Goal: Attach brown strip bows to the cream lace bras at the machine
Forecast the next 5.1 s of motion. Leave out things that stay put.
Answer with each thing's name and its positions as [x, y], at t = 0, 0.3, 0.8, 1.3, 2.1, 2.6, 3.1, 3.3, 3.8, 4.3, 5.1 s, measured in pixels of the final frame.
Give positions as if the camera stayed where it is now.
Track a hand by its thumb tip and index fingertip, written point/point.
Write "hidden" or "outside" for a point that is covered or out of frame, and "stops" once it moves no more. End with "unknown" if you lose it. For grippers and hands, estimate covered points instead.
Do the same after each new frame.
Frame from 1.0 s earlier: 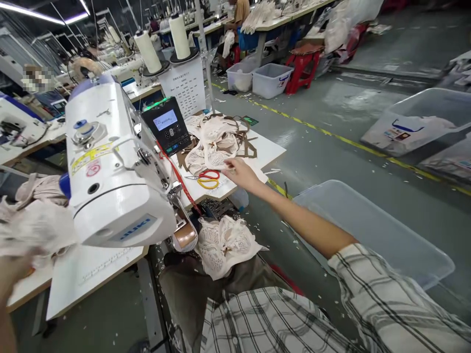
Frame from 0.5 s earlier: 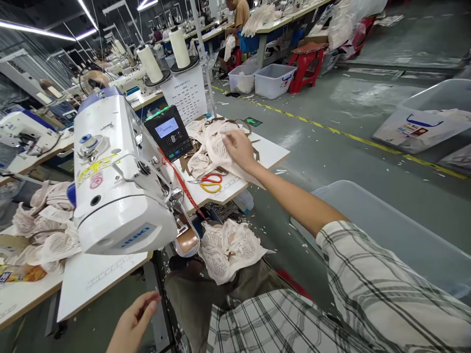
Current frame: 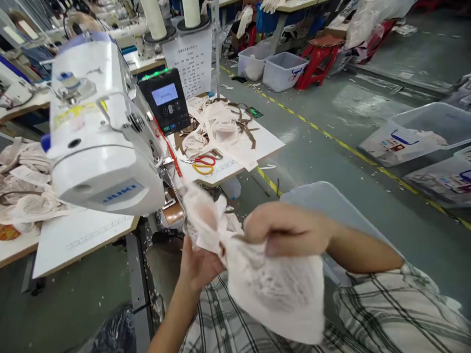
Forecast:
cream lace bra: [254, 263] [238, 267] [230, 252] [225, 252] [228, 251] [224, 263] [220, 261] [220, 261] [219, 256] [215, 263] [213, 266]
left hand: [192, 233]/[222, 232] [179, 242]/[186, 247] [219, 237]/[218, 233] [205, 237]/[205, 243] [206, 242]/[211, 238] [213, 247]/[218, 262] [201, 245]/[215, 260] [208, 249]/[216, 258] [206, 253]/[209, 257] stops
right hand: [265, 248]/[259, 249] [247, 261]/[244, 267] [242, 272]/[242, 275] [221, 217]/[220, 218] [229, 220]/[227, 216] [213, 217]/[210, 216] [212, 233]/[211, 235] [212, 235]/[210, 235] [215, 240]/[218, 237] [212, 248]/[211, 253] [207, 248]/[207, 252]

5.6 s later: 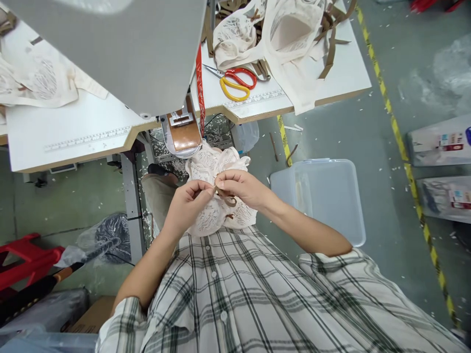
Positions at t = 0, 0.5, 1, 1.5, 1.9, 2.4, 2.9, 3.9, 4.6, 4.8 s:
left hand: [212, 191]/[213, 194] [209, 195]/[211, 199] [211, 199]/[208, 202] [206, 195]/[202, 203] [197, 184]/[200, 185] [210, 184]/[208, 193] [214, 185]/[212, 193] [203, 178]/[204, 184] [192, 204]/[190, 189] [192, 203]/[189, 194]
right hand: [215, 185]/[217, 191] [215, 191]/[216, 196] [211, 194]/[214, 197] [209, 194]/[211, 195] [220, 178]/[218, 184] [215, 191]/[220, 197] [216, 187]/[219, 190] [224, 178]/[225, 189] [279, 152]/[277, 160] [273, 174]/[272, 179]

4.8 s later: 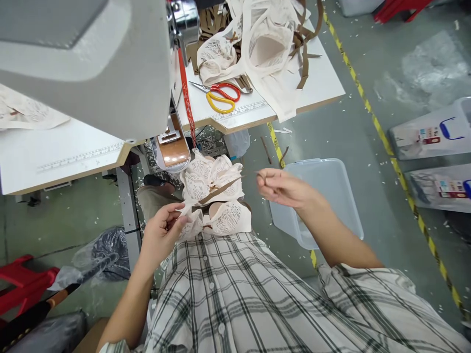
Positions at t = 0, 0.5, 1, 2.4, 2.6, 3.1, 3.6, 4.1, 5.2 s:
cream lace bra: [213, 218] [210, 218] [214, 222] [197, 180] [196, 178] [195, 179] [192, 179] [192, 180] [199, 175]
left hand: [186, 217]/[184, 207] [181, 214]/[178, 211] [185, 202]/[183, 198] [164, 164]/[165, 151] [164, 172]/[165, 153] [172, 170]/[181, 162] [166, 157]/[173, 154] stops
right hand: [261, 184]/[262, 188] [268, 186]/[266, 185] [236, 173]/[238, 169] [173, 120]/[179, 127] [168, 122]/[170, 127] [165, 123]/[176, 127] [165, 124]/[176, 125] [168, 122]/[173, 126] [168, 118]/[174, 125]

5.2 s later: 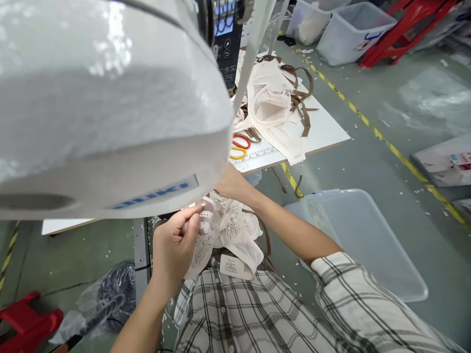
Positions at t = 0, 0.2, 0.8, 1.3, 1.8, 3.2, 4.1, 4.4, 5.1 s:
cream lace bra: [227, 230] [227, 230] [223, 230] [221, 229] [229, 232] [231, 228] [220, 227] [219, 229] [215, 249]
left hand: [196, 215]/[201, 209] [193, 219]/[198, 211] [185, 219]/[189, 212] [184, 221]/[184, 210] [217, 228]/[206, 206] [211, 226]/[206, 204] [183, 216]/[183, 208] [182, 215]/[181, 215] [188, 242]/[187, 253]
right hand: [197, 179]/[202, 183] [197, 179]/[199, 183] [193, 179]/[193, 182] [194, 180]/[194, 185] [197, 178]/[200, 182] [199, 175]/[196, 177] [193, 178]/[192, 180] [191, 180]/[189, 181] [232, 311]/[220, 324]

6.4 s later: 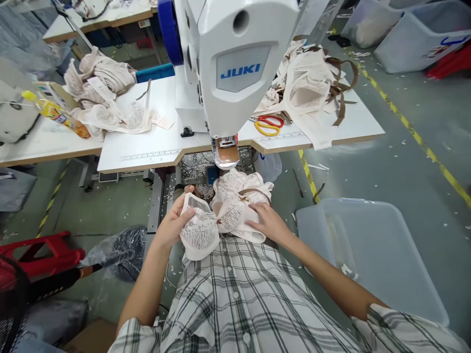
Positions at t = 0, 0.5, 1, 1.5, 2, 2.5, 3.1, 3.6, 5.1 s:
cream lace bra: [219, 222] [239, 230] [257, 191] [274, 176] stops
cream lace bra: [309, 93] [309, 93] [309, 93] [309, 93] [310, 60] [400, 49] [241, 207] [244, 207] [250, 189]
left hand: [194, 208]/[191, 187] [192, 209]/[184, 186] [235, 200]/[226, 179] [241, 203]/[244, 188] [237, 201]/[243, 186] [264, 193]/[265, 184] [208, 198]/[212, 198] [220, 198]/[215, 194] [240, 177]/[238, 187]
right hand: [247, 220]/[248, 206] [291, 213]/[291, 213] [273, 188]/[276, 173] [282, 144]/[284, 134] [295, 67]/[302, 63] outside/[433, 60] [289, 207]/[273, 203] [283, 213]/[276, 209] [261, 160]/[261, 174]

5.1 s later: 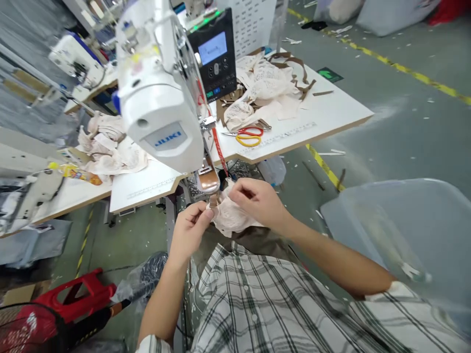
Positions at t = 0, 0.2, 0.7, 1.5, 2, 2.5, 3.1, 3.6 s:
cream lace bra: [234, 213] [224, 221] [218, 253] [179, 249] [233, 233] [224, 226] [200, 212] [187, 209]
left hand: [211, 210]/[214, 218] [195, 217]/[202, 221] [155, 228]/[157, 222] [100, 229]/[102, 232] [215, 221]/[219, 221] [213, 223]/[218, 227] [160, 210]/[164, 223] [176, 203]/[177, 203]
right hand: [223, 193]/[231, 203] [200, 213]/[193, 202] [186, 194]/[185, 197] [231, 187]/[226, 188] [215, 223]/[211, 219] [215, 218]/[212, 216] [236, 161]/[233, 155] [239, 136]/[242, 128]

